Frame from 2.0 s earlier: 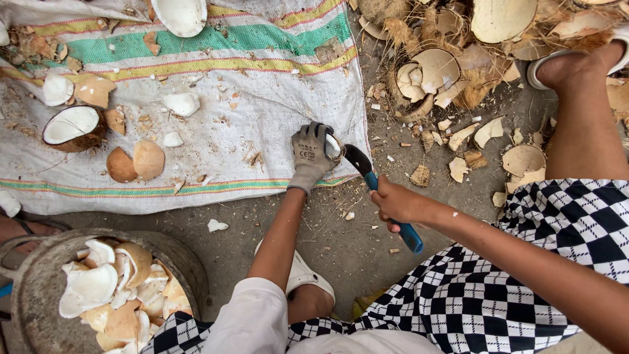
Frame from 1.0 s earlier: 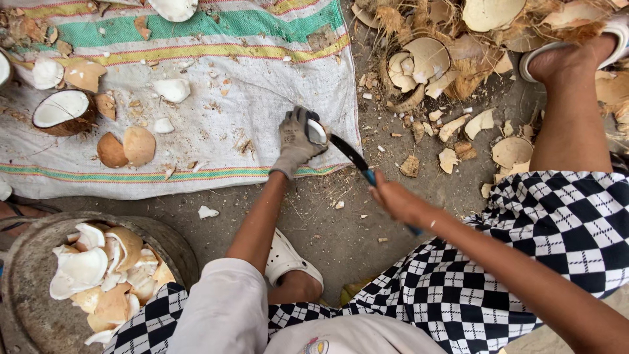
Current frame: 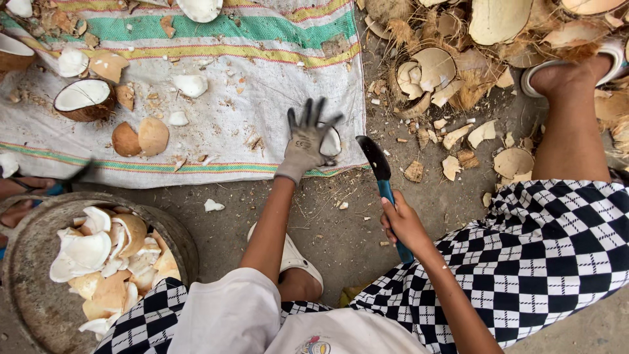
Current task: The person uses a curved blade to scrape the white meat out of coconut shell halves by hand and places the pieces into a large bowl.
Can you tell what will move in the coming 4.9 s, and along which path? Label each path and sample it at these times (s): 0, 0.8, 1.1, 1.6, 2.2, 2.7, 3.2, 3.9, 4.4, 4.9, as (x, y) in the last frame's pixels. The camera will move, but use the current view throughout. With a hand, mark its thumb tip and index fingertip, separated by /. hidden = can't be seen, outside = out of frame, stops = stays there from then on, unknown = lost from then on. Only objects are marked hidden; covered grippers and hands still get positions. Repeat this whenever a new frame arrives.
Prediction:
curved blade with blue handle: (386, 195) (370, 191) (371, 188) (367, 187) (366, 189) (366, 189) (360, 188) (366, 171) (386, 183) (386, 192)
left hand: (332, 164)/(337, 111) (313, 140)/(320, 121) (330, 123)/(311, 115) (331, 125)/(313, 115) (291, 126)/(302, 114) (331, 122)/(312, 115) (322, 122)/(313, 117) (316, 134)/(317, 121) (312, 146)/(307, 132) (316, 133)/(308, 101)
right hand: (382, 201)/(379, 198) (367, 199)/(369, 196) (368, 198)/(370, 196) (364, 198)/(368, 198) (361, 197)/(367, 196) (361, 197)/(367, 199) (355, 198)/(357, 199) (362, 180)/(371, 181) (380, 191)/(384, 196) (378, 202)/(383, 193)

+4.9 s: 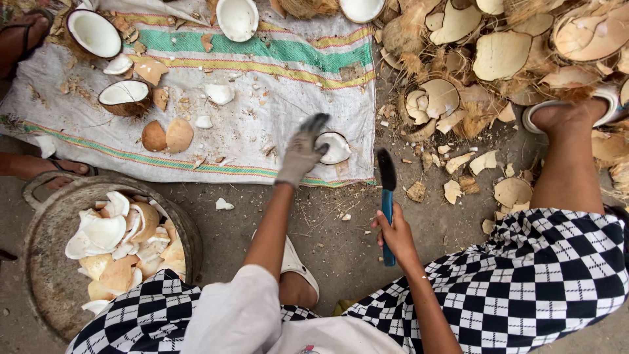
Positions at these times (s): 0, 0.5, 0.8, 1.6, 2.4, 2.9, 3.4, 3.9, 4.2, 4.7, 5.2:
curved blade with blue handle: (387, 205) (370, 207) (363, 210) (360, 212) (360, 211) (361, 211) (364, 206) (350, 205) (369, 198) (361, 209) (352, 216)
small coconut shell piece with white meat: (333, 148) (320, 145) (322, 147) (324, 147) (325, 145) (326, 146) (326, 147) (327, 149) (326, 148) (323, 152) (327, 157)
left hand: (326, 144)/(321, 114) (325, 158)/(301, 124) (317, 132)/(308, 131) (318, 135)/(305, 128) (317, 133)/(306, 127) (318, 132)/(306, 127) (319, 133)/(308, 125) (319, 135)/(309, 125) (323, 137)/(318, 123) (328, 137)/(321, 126) (334, 138)/(327, 135)
right hand: (379, 213)/(384, 206) (367, 212)/(364, 206) (362, 210)/(357, 210) (359, 211)/(354, 208) (358, 212)/(354, 213) (359, 210)/(356, 214) (360, 201)/(358, 204) (344, 201)/(342, 204) (366, 198)/(360, 202) (357, 208)/(353, 212) (348, 211)/(342, 217)

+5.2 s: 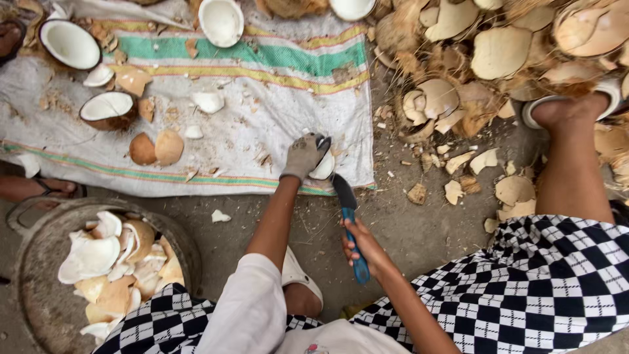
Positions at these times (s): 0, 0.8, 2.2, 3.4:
left hand: (328, 143)/(320, 140) (311, 154)/(306, 145) (317, 152)/(311, 150) (316, 144)/(311, 155)
right hand: (345, 220)/(339, 226) (346, 217)/(347, 220) (350, 211)/(349, 208) (344, 217)/(340, 220)

